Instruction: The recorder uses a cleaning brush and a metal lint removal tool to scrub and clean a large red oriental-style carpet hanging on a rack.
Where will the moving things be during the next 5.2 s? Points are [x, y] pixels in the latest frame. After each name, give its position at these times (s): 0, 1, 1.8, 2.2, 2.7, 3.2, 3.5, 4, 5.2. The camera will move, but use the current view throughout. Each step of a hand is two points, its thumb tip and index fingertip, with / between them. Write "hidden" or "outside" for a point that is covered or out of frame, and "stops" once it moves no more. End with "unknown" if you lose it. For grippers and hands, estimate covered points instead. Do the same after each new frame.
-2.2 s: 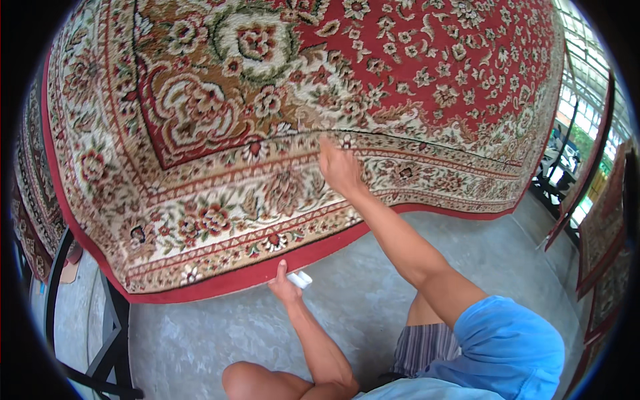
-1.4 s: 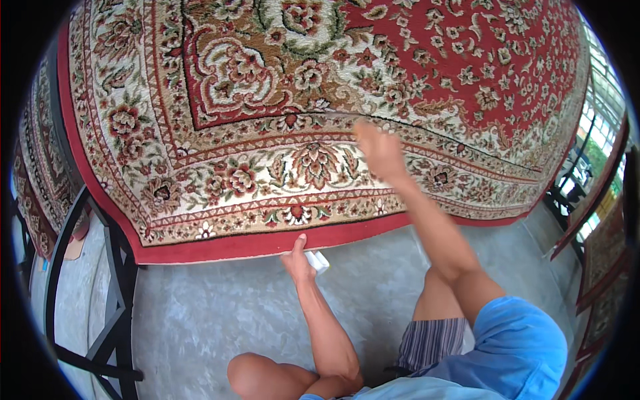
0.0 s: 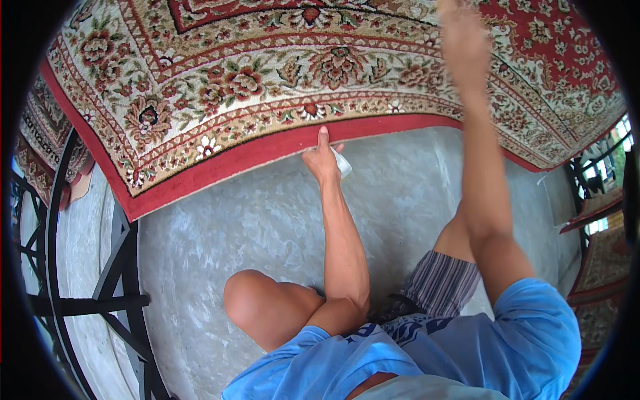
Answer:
white scrub brush with yellow bristles: [341, 164] [336, 160] [326, 168] [328, 160] [337, 164] [336, 163] [338, 163] [339, 164] [332, 163]
metal lint remover with wooden handle: [443, 6] [353, 121] [408, 56] [362, 137] [374, 122] [385, 109] [391, 101] hidden hidden
large red oriental carpet: [325, 55] [326, 71] [315, 84] [342, 56] [371, 39] [361, 50] [350, 47] [355, 69] [333, 77]
left hand: [325, 129]/[328, 134] [314, 133]/[320, 141] [310, 140]/[316, 144] [313, 135]/[318, 142] [317, 142]/[315, 144] [318, 138]/[319, 144] [323, 136]/[326, 143] [321, 140]/[320, 149] [316, 142]/[320, 145]
right hand: [439, 17]/[435, 19] [358, 132]/[359, 119] [408, 80]/[411, 76] [365, 143]/[366, 128] outside outside [393, 110]/[398, 98] [456, 20]/[467, 13] [413, 40]/[424, 25]

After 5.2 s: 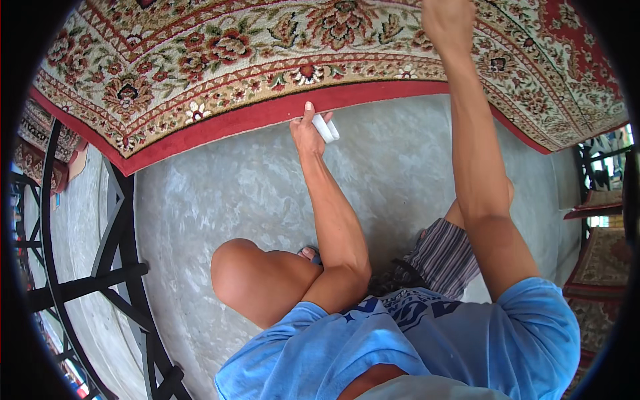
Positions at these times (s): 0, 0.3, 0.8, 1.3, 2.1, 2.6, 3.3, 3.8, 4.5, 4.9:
white scrub brush with yellow bristles: [326, 128] [323, 125] [326, 126] [324, 128] [330, 130] [333, 129] [336, 128] [336, 127] [334, 124] [338, 121]
metal lint remover with wooden handle: hidden [357, 100] [365, 102] [348, 113] [364, 112] [349, 109] [396, 106] [411, 99] [395, 105] [400, 105]
large red oriental carpet: [325, 35] [314, 37] [319, 39] [324, 44] [331, 39] [337, 37] stops
left hand: [307, 105]/[312, 109] [305, 102]/[314, 108] [288, 107]/[302, 98] [287, 111]/[297, 100] [306, 111]/[307, 102] [307, 112]/[309, 102] [310, 110]/[310, 100] [315, 107]/[311, 98] [312, 103]/[309, 99] [313, 100]/[312, 98]
right hand: outside [363, 116]/[361, 94] [385, 119]/[370, 102] [377, 123]/[355, 112] [393, 122]/[376, 110] [381, 120]/[365, 109] [412, 115]/[403, 101] [410, 117]/[411, 107] [395, 118]/[396, 115] [391, 118]/[392, 114]

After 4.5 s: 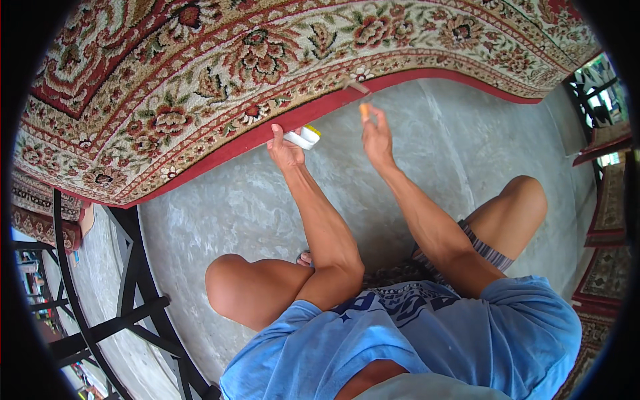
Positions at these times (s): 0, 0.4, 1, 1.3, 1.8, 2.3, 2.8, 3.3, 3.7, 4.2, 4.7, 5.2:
metal lint remover with wooden handle: [363, 102] [368, 101] [366, 102] [332, 120] [348, 110] [351, 110] [360, 107] [378, 95] [388, 99] [391, 104] [385, 95] [399, 113]
right hand: [364, 118]/[366, 111] [360, 119]/[362, 112] [360, 121]/[360, 115] [344, 138]/[342, 121] [369, 114]/[358, 103] [372, 117]/[360, 108] [378, 115]/[369, 103] [388, 108]/[384, 97] [402, 114]/[394, 102] [372, 95]/[367, 98] [363, 99]/[362, 103] [387, 122]/[385, 121]

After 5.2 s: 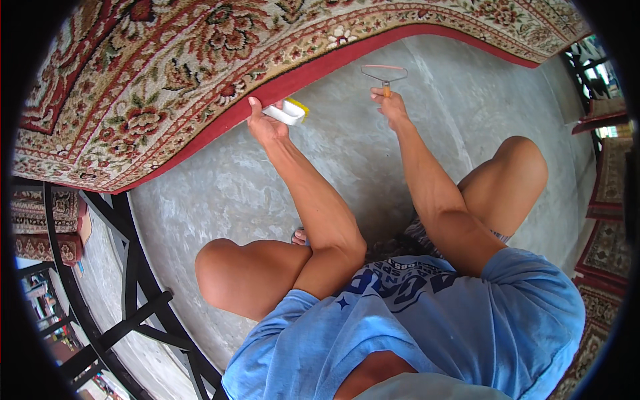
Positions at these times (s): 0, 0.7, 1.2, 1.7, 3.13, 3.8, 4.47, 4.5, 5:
white scrub brush with yellow bristles: [287, 111] [288, 109] [286, 114] [301, 124] [385, 35] hidden hidden hidden hidden
metal lint remover with wooden handle: [386, 83] [414, 75] [420, 49] [323, 86] [232, 145] [243, 128] [248, 128] [250, 125] [246, 137]
large red oriental carpet: [255, 35] [255, 39] [257, 35] outside outside outside outside outside outside
left hand: [251, 98]/[257, 91] [250, 98]/[254, 91] [250, 102]/[259, 98] [274, 104]/[285, 98] [216, 139]/[226, 125] [241, 113]/[239, 113] [245, 116]/[241, 111] [245, 116]/[241, 111] [246, 120]/[243, 123]
right hand: [373, 93]/[371, 92] [401, 90]/[401, 84] [398, 54]/[397, 60] [332, 101]/[335, 92] [382, 44]/[384, 31] unknown

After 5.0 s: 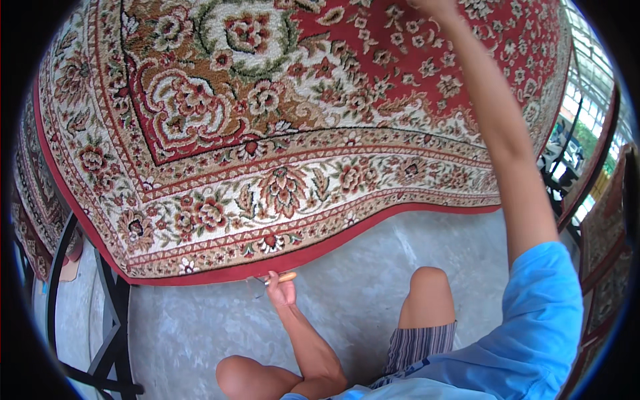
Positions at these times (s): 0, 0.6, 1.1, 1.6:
white scrub brush with yellow bristles: [383, 24] [341, 94] [331, 185] hidden
metal lint remover with wooden handle: [269, 282] [259, 286] [275, 269] [276, 275]
large red oriental carpet: [300, 115] [296, 129] [315, 123] [314, 129]
left hand: [272, 269]/[269, 270] [265, 269]/[261, 266] [273, 261]/[271, 257] [281, 263]/[279, 267]
right hand: outside [369, 111]/[367, 90] [336, 197]/[330, 172] [410, 13]/[421, 3]

